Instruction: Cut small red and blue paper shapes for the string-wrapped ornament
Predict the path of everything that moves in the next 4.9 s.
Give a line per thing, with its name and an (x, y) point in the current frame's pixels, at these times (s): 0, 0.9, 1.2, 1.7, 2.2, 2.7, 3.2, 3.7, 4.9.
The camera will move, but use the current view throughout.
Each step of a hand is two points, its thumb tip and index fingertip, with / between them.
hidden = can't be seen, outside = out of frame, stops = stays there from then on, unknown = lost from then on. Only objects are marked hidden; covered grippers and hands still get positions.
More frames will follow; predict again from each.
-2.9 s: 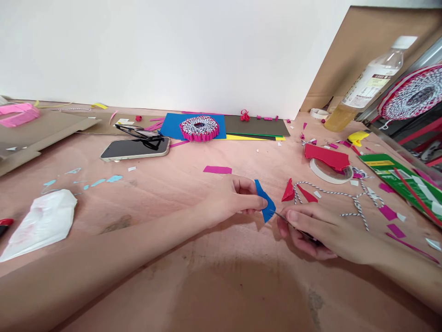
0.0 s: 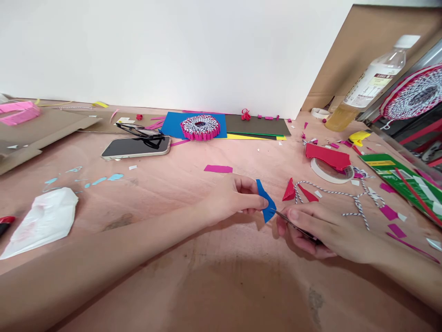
small curved blue paper piece: (269, 204) (275, 188) (275, 186) (277, 188) (279, 193) (271, 182) stops
small pink-handled scissors: (297, 229) (297, 219) (299, 221) (296, 219) (298, 221) (295, 217) stops
left hand: (271, 206)/(262, 208) (273, 189)/(266, 195) (272, 196)/(267, 214) (272, 200)/(267, 216) (274, 205)/(266, 222) (270, 194)/(264, 212) stops
right hand: (283, 211)/(288, 242) (285, 204)/(291, 231) (286, 203)/(289, 229) (287, 202)/(286, 229) (287, 203)/(289, 230) (287, 201)/(288, 228) stops

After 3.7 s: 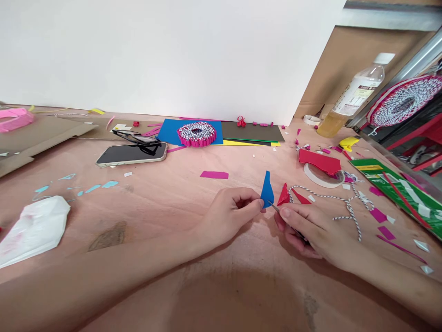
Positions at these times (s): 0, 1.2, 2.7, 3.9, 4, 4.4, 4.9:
left hand: (263, 202)/(260, 218) (262, 201)/(260, 218) (261, 203)/(261, 219) (261, 205)/(257, 220) (261, 206)/(257, 220) (260, 204)/(251, 219) (262, 206)/(257, 220)

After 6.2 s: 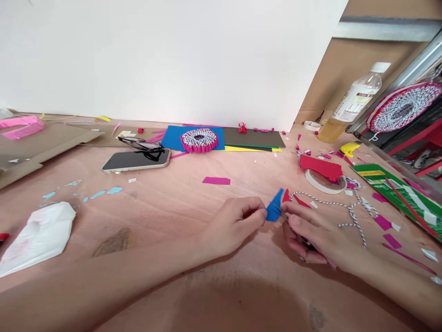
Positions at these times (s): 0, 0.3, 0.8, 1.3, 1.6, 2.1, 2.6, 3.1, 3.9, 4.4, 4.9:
small curved blue paper piece: (274, 207) (274, 203) (269, 199) (275, 203) (275, 203) (272, 200) (275, 204) stops
small pink-handled scissors: (297, 232) (296, 238) (304, 237) (306, 237) (307, 237) (303, 233) stops
left hand: (265, 212)/(258, 228) (272, 212)/(270, 222) (268, 207)/(265, 218) (275, 212)/(276, 226) (276, 212)/(277, 228) (274, 208)/(275, 224) (276, 213)/(276, 230) stops
right hand: (280, 214)/(282, 234) (279, 219)/(269, 223) (278, 216)/(273, 226) (279, 214)/(279, 232) (281, 214)/(283, 235) (281, 213)/(280, 234) (280, 214)/(281, 234) (280, 213)/(283, 235) (280, 212)/(283, 234) (280, 218)/(278, 229) (282, 211)/(282, 234)

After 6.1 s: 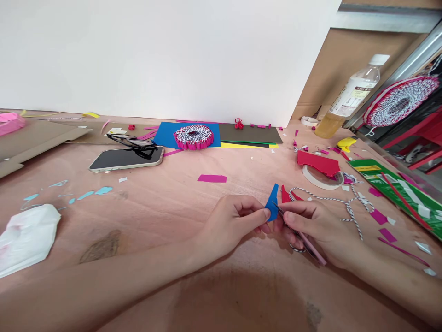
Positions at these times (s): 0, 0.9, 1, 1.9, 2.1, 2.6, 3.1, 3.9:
right hand: (278, 216)/(276, 229) (278, 215)/(277, 229) (279, 210)/(278, 230) (277, 209)/(282, 234) (278, 212)/(282, 233) (285, 205)/(279, 234) stops

